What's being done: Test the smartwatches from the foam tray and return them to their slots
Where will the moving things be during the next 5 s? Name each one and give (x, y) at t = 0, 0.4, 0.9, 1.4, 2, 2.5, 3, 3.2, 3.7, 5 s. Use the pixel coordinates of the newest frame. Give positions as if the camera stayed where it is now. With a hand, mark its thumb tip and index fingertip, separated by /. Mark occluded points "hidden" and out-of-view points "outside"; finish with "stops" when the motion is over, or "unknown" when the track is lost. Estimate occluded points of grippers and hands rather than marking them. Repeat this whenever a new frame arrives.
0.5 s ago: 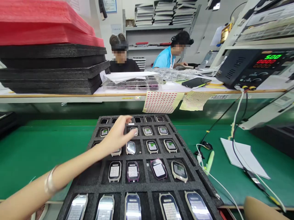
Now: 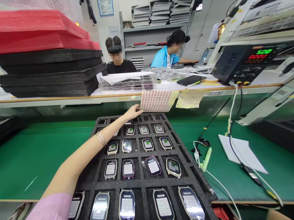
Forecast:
left hand: (144, 109)/(143, 106) (146, 111)/(145, 110) (148, 111)/(147, 112) (149, 113)/(149, 113) (144, 115)/(146, 110) (129, 134)/(133, 129) (130, 147)/(133, 151) (126, 152)/(133, 150) (127, 144)/(127, 142) (140, 169)/(140, 154)

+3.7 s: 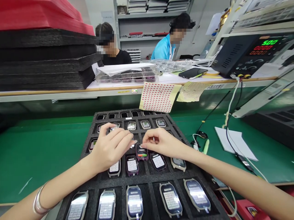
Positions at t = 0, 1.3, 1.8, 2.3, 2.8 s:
purple smartwatch: (142, 152) (138, 156) (144, 167) (145, 173) (146, 174)
light green pen: (206, 147) (206, 156) (266, 140) (181, 160) (173, 158)
left hand: (133, 141)/(133, 139) (146, 165)/(144, 150) (147, 173)/(145, 160) (149, 180)/(144, 168) (149, 181)/(142, 170)
right hand: (140, 147)/(145, 148) (205, 147)/(206, 143) (239, 126)/(228, 107) (152, 163)/(149, 162) (142, 162)/(145, 168)

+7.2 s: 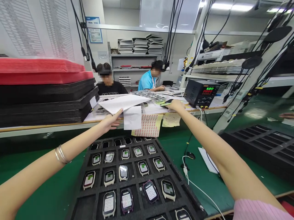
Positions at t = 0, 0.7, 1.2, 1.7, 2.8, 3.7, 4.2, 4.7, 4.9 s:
light green pen: (165, 104) (161, 101) (163, 102) hidden (166, 99) (152, 81) (152, 208) (150, 161) (150, 148)
large white paper form: (123, 103) (123, 99) (124, 98) (118, 82) (117, 98) (139, 68) (147, 176) (142, 189) (149, 197)
small white paper slip: (133, 118) (126, 102) (109, 105) (115, 93) hidden (102, 93) (108, 102) (106, 104) (106, 104)
left hand: (122, 108)/(121, 117) (116, 99)/(120, 99) (109, 94)/(108, 96) (108, 82)/(108, 82) (101, 94)/(102, 95) (112, 104)/(111, 97) (114, 105)/(117, 101) (123, 210)/(125, 201) outside/(138, 201)
right hand: (167, 103)/(170, 102) (164, 102)/(170, 101) (167, 104)/(177, 100) unknown

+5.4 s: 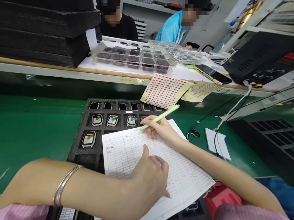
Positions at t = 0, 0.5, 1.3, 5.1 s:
light green pen: (162, 116) (163, 123) (162, 125) hidden
left hand: (168, 195)/(157, 158) (170, 191)/(156, 158) (170, 191)/(156, 160) (134, 153)/(132, 144)
right hand: (144, 121)/(143, 124) (143, 133)/(147, 135) (143, 133)/(146, 136) unknown

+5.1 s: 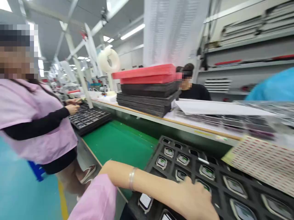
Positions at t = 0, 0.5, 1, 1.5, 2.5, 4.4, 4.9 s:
purple smartwatch: hidden hidden (205, 177) (205, 195) (207, 203) hidden hidden
purple smartwatch: hidden hidden (247, 198) outside outside hidden hidden

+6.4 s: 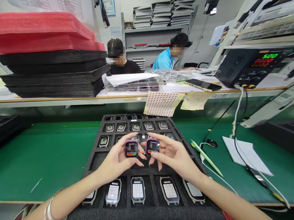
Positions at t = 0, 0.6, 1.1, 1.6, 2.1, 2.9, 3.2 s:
purple smartwatch: (131, 148) (130, 150) (131, 150) (137, 153) (139, 160) stops
purple smartwatch: (153, 147) (152, 152) (151, 151) (155, 156) (156, 157) (156, 160) (156, 160)
left hand: (140, 156)/(139, 134) (137, 149)/(139, 139) (140, 155)/(137, 133) (143, 161)/(143, 142) (127, 169)/(132, 151) (99, 184)/(107, 163) (91, 188)/(100, 169)
right hand: (153, 153)/(148, 133) (154, 153)/(147, 137) (152, 164)/(146, 136) (158, 163)/(150, 148) (158, 156)/(153, 150) (168, 206)/(162, 163) (169, 201)/(163, 161)

